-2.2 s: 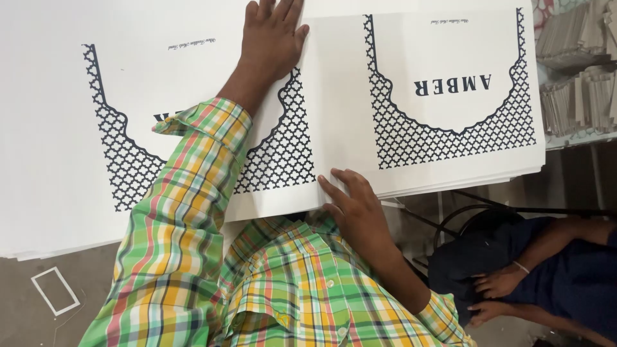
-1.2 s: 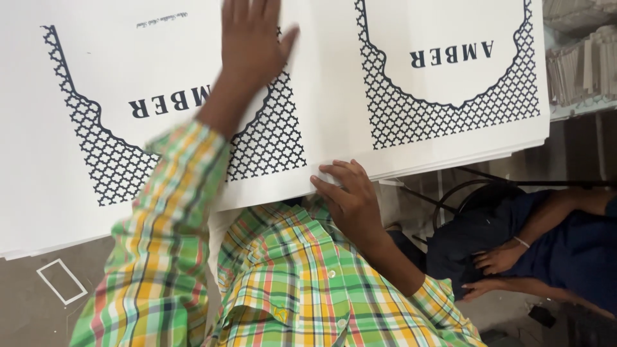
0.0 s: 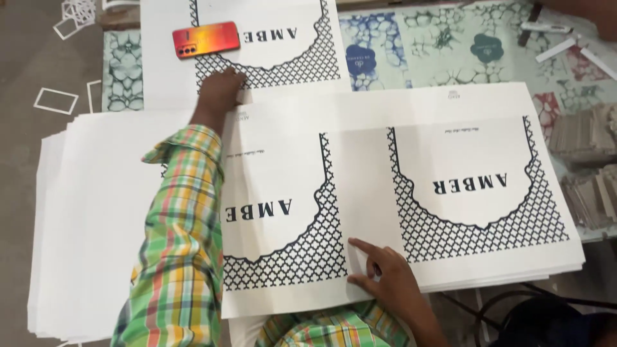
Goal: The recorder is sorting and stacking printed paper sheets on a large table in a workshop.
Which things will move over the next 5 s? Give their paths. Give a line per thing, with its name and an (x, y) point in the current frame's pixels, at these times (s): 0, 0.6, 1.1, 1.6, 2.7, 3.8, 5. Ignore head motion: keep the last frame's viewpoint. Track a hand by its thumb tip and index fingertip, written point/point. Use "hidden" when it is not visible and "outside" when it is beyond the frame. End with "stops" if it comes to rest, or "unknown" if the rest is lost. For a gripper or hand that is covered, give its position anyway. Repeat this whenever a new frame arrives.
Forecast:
white AMBER printed sheet: (258, 35) (262, 31) (266, 27) (246, 4) (251, 226) (257, 216) (254, 213)
left hand: (238, 100)/(241, 81) (241, 96)/(244, 89) (236, 82)/(240, 83) outside (224, 329)/(221, 313) (344, 183)/(344, 164) (329, 155)/(328, 145)
right hand: (350, 279)/(350, 237) (347, 275)/(348, 233) (347, 274)/(349, 231) (346, 269)/(349, 230) (346, 252)/(355, 226) (350, 249)/(354, 221) (353, 228)/(352, 206)

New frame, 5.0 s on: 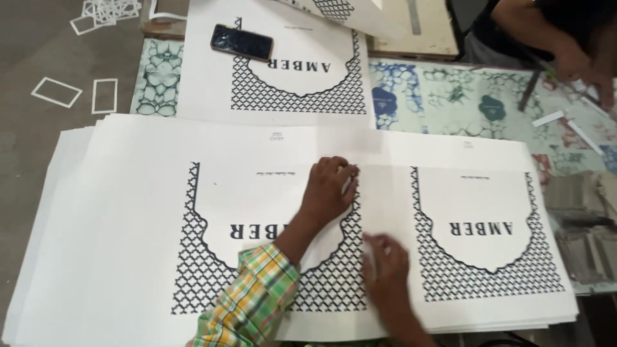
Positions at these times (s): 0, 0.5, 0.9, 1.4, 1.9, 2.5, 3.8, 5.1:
white AMBER printed sheet: (333, 10) (340, 12) (368, 8) (581, 171) (510, 231) (510, 240) (492, 239) (495, 245)
left hand: (353, 180)/(353, 171) (351, 166)/(352, 161) (354, 168)/(356, 165) (352, 176)/(352, 166) (356, 180)/(358, 159) (354, 179)/(356, 158) (362, 179)/(361, 154) (363, 176)/(361, 149)
right hand: (367, 255)/(368, 232) (356, 43)/(378, 0) (400, 53)/(399, 51) (479, 251)/(483, 239) (450, 296)/(436, 277) (444, 304)/(432, 286) (432, 301)/(428, 289) (417, 318)/(405, 323)

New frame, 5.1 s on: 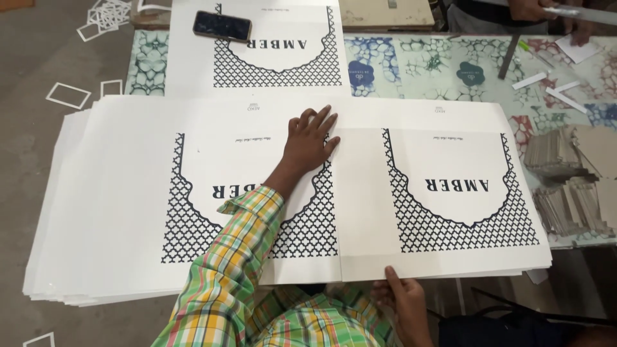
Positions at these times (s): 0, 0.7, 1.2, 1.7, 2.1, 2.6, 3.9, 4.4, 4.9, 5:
white AMBER printed sheet: (448, 186) (446, 187) (445, 188) (443, 188) (443, 188) (442, 187) (438, 184) stops
right hand: (392, 269)/(382, 276) (381, 270)/(374, 282) (380, 269)/(374, 282) (380, 271)/(373, 281) (380, 270)/(373, 280) (380, 272)/(373, 282) (381, 275)/(375, 285) (378, 274)/(371, 284) (362, 287)/(366, 287) (348, 288)/(354, 274)

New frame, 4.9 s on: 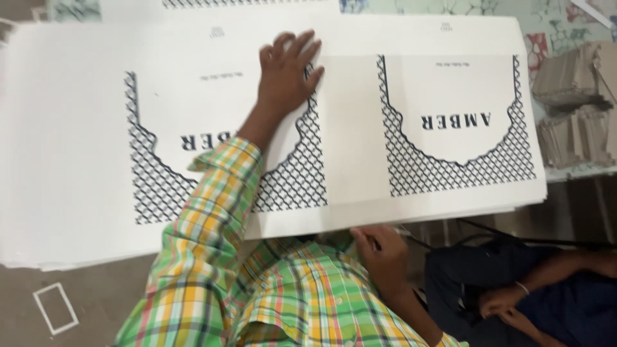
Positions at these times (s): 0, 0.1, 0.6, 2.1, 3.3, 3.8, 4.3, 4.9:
white AMBER printed sheet: (236, 5) (236, 5) (236, 5) (236, 5) hidden hidden hidden outside
left hand: (320, 73)/(317, 44) (321, 75)/(318, 45) (321, 72)/(320, 43) (318, 70)/(305, 23) (334, 243)/(302, 184) (325, 229)/(298, 181) (288, 154)/(275, 114) (209, 31)/(216, 6)
right hand: (356, 232)/(360, 231) (342, 235)/(348, 221) (335, 231)/(336, 214) (334, 228)/(335, 211) (325, 200)/(327, 177) (316, 206)/(323, 176) (314, 212)/(326, 172) (318, 217)/(330, 176)

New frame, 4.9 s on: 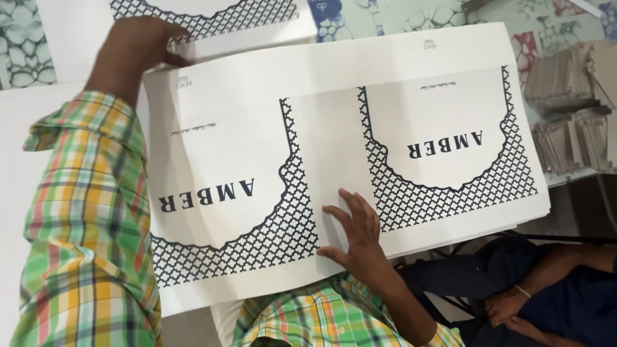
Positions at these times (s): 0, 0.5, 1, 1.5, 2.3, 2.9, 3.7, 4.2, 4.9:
white AMBER printed sheet: (198, 14) outside outside (246, 197) (203, 199) (194, 191) stops
white AMBER printed sheet: hidden hidden outside outside outside outside outside outside (483, 138)
right hand: (318, 254)/(326, 210) (320, 246)/(328, 204) (323, 241)/(330, 202) (375, 205)/(354, 197) (300, 184)/(322, 147) (298, 181)/(315, 143) outside (475, 5)/(483, 9) (409, 206)/(404, 204)

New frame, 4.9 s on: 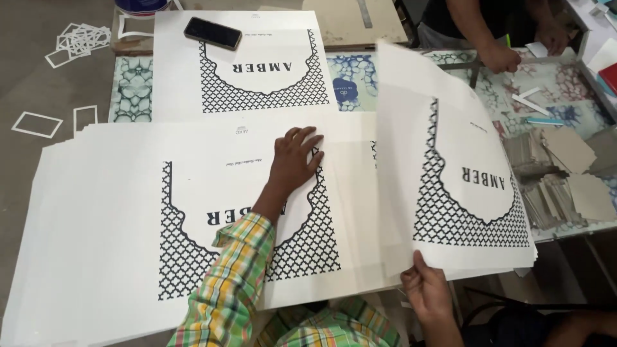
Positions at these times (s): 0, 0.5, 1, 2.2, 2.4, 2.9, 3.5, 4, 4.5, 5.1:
white AMBER printed sheet: (468, 176) (448, 196) (443, 192) (433, 195) (434, 196) (432, 197) (426, 190) (424, 191) (423, 192) (418, 189)
left hand: (320, 156)/(320, 138) (318, 158)/(321, 146) (312, 156)/(320, 146) (317, 158)/(314, 137) (316, 158)/(314, 136) (316, 160)/(313, 140) (313, 161)/(310, 138) (315, 162)/(310, 138) (314, 163)/(310, 140) (313, 164)/(307, 143)
right hand: (419, 254)/(414, 252) (403, 271)/(399, 269) (401, 273)/(393, 271) (403, 280)/(395, 279) (401, 279)/(394, 278) (403, 282)/(395, 279) (399, 282)/(396, 288) (395, 281)/(392, 289) (394, 282)/(392, 290) (349, 297)/(354, 284)

